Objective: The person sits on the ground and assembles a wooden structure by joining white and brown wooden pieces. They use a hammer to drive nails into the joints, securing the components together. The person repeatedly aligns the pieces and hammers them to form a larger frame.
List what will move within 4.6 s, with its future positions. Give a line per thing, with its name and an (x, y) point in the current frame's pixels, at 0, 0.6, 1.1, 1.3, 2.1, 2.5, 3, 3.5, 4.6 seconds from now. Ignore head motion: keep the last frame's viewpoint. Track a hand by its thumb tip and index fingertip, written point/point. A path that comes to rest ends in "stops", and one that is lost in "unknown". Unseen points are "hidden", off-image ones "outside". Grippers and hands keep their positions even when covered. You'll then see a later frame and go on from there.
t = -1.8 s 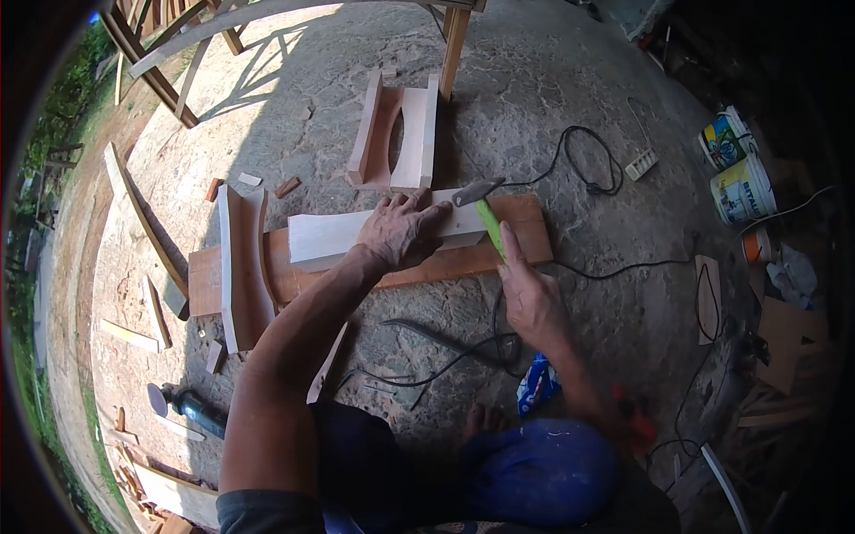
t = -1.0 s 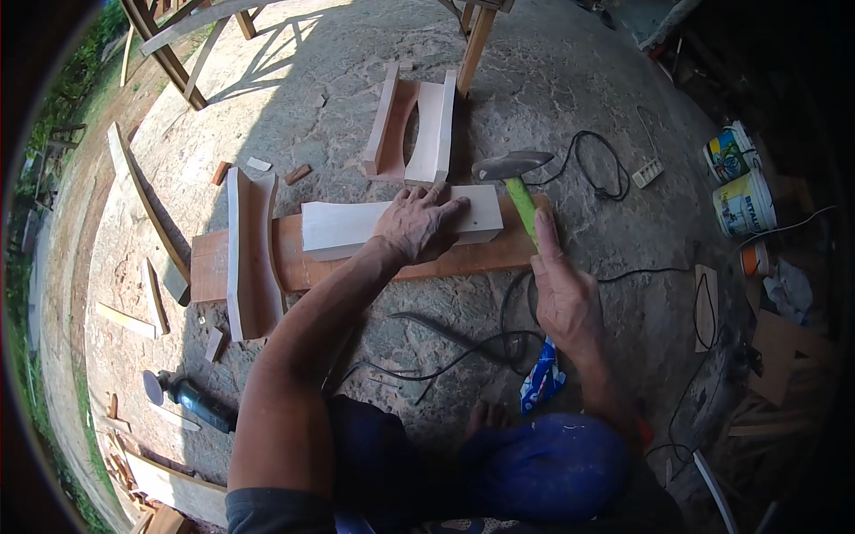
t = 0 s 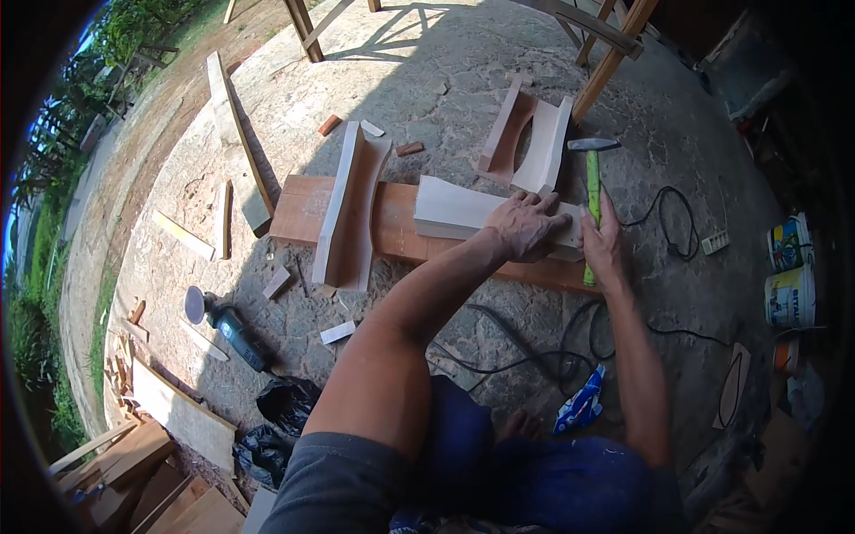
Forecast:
hammer with green handle: (593, 180) (583, 182) (567, 184) (563, 182) (574, 183) (568, 179) (571, 182) (569, 180) (477, 211)
white curved wooden corner assembly: (488, 216) (506, 214) (497, 221) (489, 220) (498, 218) (495, 217) (494, 219) (492, 218) (510, 221)
small nail: hidden hidden hidden hidden hidden (391, 226) (446, 208) stops
left hand: (549, 250)/(567, 219) (323, 411)/(319, 406) (293, 405)/(290, 398) (286, 405)/(284, 399) (269, 405)/(273, 394) (392, 233)/(397, 229) (445, 211)/(447, 207) (443, 212)/(445, 206) (441, 218)/(446, 212)
right hand: (581, 218)/(591, 195) (579, 206)/(583, 191) (567, 209)/(575, 187) (561, 210)/(570, 187) (569, 206)/(575, 189) (566, 208)/(571, 185) (567, 210)/(572, 188) (565, 208)/(570, 187) (508, 275)/(501, 226)

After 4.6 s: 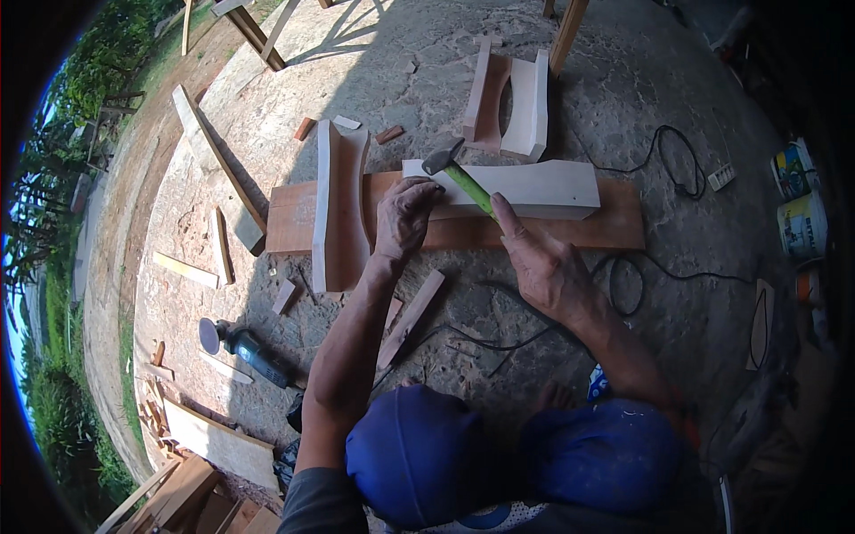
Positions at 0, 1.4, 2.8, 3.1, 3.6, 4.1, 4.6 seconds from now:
hammer with green handle: (468, 184) (485, 188) (500, 164) (501, 164) (500, 166) (502, 164) (474, 190)
left hand: (435, 198)/(439, 190) (438, 206)/(441, 192) (409, 212)/(410, 195) (409, 212)/(412, 196) (408, 210)/(405, 196) (409, 188)/(417, 195) (412, 188)/(421, 194)
right hand: (514, 246)/(496, 196) (512, 250)/(501, 198) (524, 208)/(510, 186) (528, 204)/(509, 184) (526, 205)/(511, 188) (526, 209)/(516, 191) (508, 241)/(503, 187)

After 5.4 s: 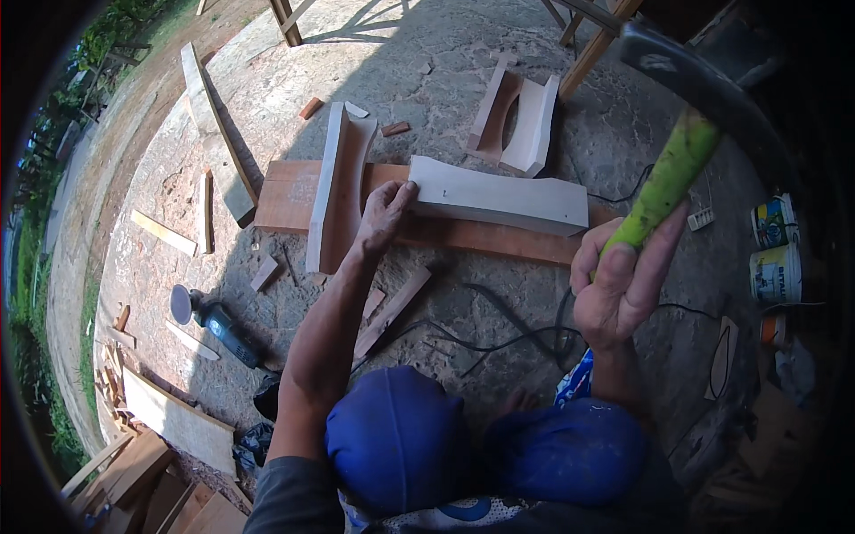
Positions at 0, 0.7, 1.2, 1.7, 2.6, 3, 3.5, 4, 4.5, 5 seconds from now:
hammer with green handle: (679, 167) (498, 171) (516, 193) (503, 183) (514, 152) (513, 148) (519, 152) (521, 153) (522, 154) (493, 208)
long nail used as a punch: hidden hidden hidden hidden hidden (439, 311) (435, 195) stops
left hand: (412, 185)/(417, 194) (421, 190)/(425, 199) (422, 185)/(425, 196) (419, 182)/(423, 192) (421, 358)/(433, 345) (435, 316)/(437, 316) (421, 199)/(419, 194) (423, 202)/(425, 196) (418, 200)/(423, 196) (417, 198)/(424, 192)
right hand: (607, 258)/(642, 195) (519, 237)/(527, 184) (519, 249)/(527, 195) (516, 232)/(524, 189) (514, 190)/(529, 184) (515, 190)/(527, 182) (521, 191)/(532, 185) (523, 193)/(532, 182) (524, 194)/(533, 187) (507, 258)/(513, 215)

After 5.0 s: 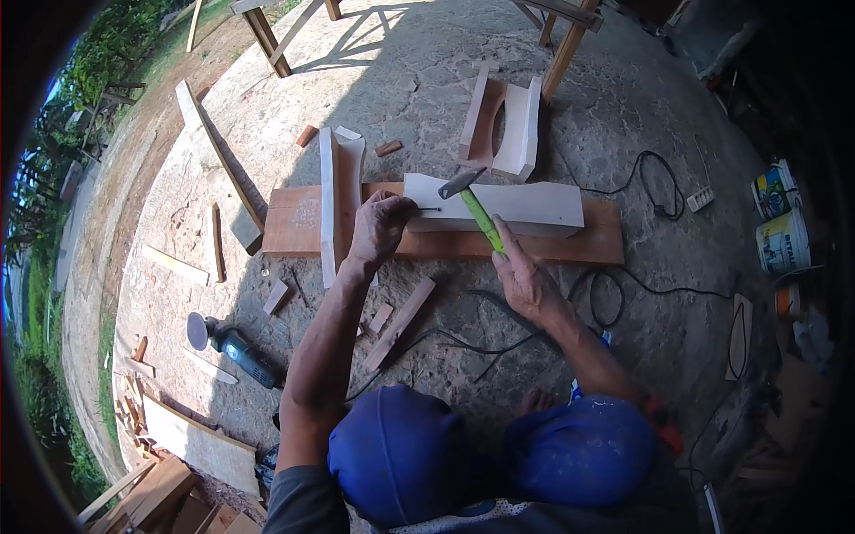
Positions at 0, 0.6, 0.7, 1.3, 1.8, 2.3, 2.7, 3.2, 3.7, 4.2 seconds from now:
hammer with green handle: (478, 212) (494, 167) (694, 232) (571, 193) (457, 221) (464, 197) (538, 145) (552, 144) (623, 202) (602, 240)
long nail used as a punch: (429, 210) (429, 211) (428, 211) (429, 209) (427, 210) (431, 210) (429, 211) (492, 193) (543, 216) (542, 223)
left hand: (408, 212)/(413, 207) (407, 213)/(413, 209) (407, 214)/(413, 209) (411, 212)/(414, 205) (409, 211)/(413, 207) (412, 219)/(416, 215) (413, 207)/(413, 207) (477, 191)/(474, 188) (529, 214)/(526, 207) (528, 222)/(528, 217)
right hand: (498, 259)/(499, 216) (521, 242)/(540, 178) (578, 275)/(605, 202) (544, 260)/(581, 205) (495, 272)/(480, 226) (496, 253)/(491, 205) (531, 177)/(532, 185) (538, 171)/(532, 184) (603, 239)/(589, 232) (591, 288)/(605, 248)

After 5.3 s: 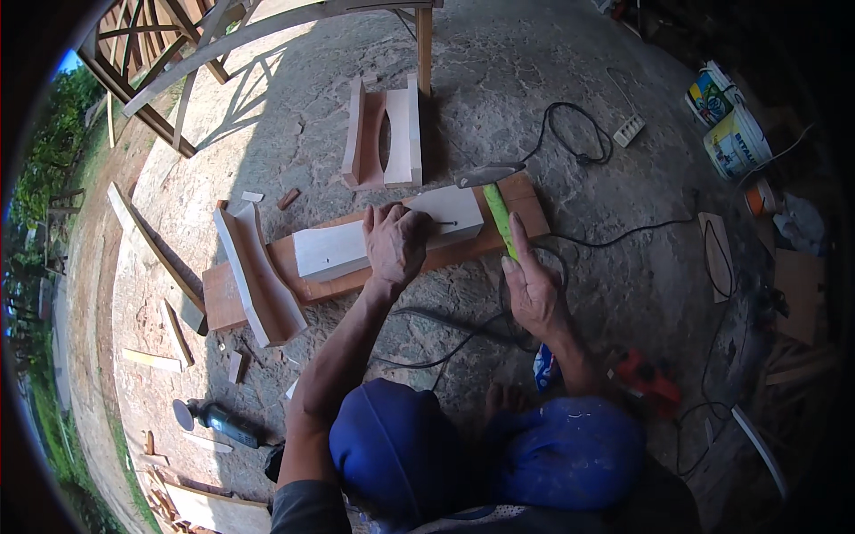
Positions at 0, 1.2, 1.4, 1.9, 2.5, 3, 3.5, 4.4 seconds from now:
hammer with green handle: (498, 210) (520, 249) (496, 290) stops
white curved wooden corner assembly: (386, 235) (386, 235) (386, 235) (384, 234) (390, 231) (395, 277) (396, 232) (397, 238)
left hand: (426, 226)/(427, 220) (423, 218)/(421, 215) (423, 224)/(423, 221) (420, 203)/(407, 187) (422, 203)/(409, 180) (436, 285)/(434, 266) (420, 270)/(425, 233) (434, 278)/(433, 242)
right hand: (508, 258)/(515, 209) (515, 270)/(526, 243) (491, 238)/(492, 204) (462, 207)/(461, 200) (499, 183)/(496, 187) (474, 271)/(454, 220) (477, 241)/(460, 222) (461, 218)/(457, 195)

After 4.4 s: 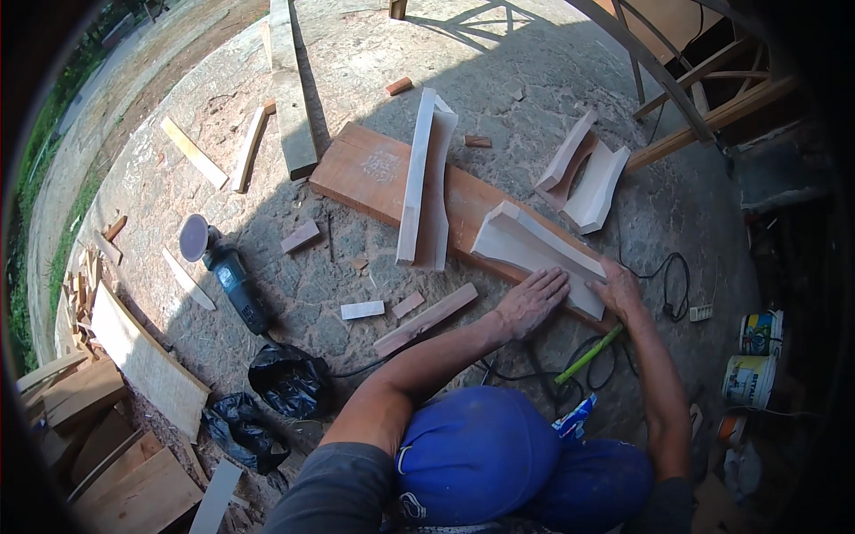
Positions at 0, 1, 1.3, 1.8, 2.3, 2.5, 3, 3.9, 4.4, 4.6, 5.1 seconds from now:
left hand: (546, 310)/(567, 284) (532, 309)/(561, 283) (534, 308)/(561, 282) (532, 307)/(559, 284) (518, 312)/(555, 283) (519, 310)/(554, 282) (520, 310)/(555, 283) (522, 316)/(550, 285) (488, 254)/(469, 210) (481, 245)/(464, 194) (467, 261)/(456, 220)
right hand: (591, 283)/(600, 266) (586, 280)/(593, 254) (587, 280)/(595, 255) (586, 281)/(595, 258) (580, 279)/(588, 257) (581, 279)/(587, 255) (585, 281)/(590, 256) (577, 277)/(583, 254) (584, 281)/(589, 253) stops

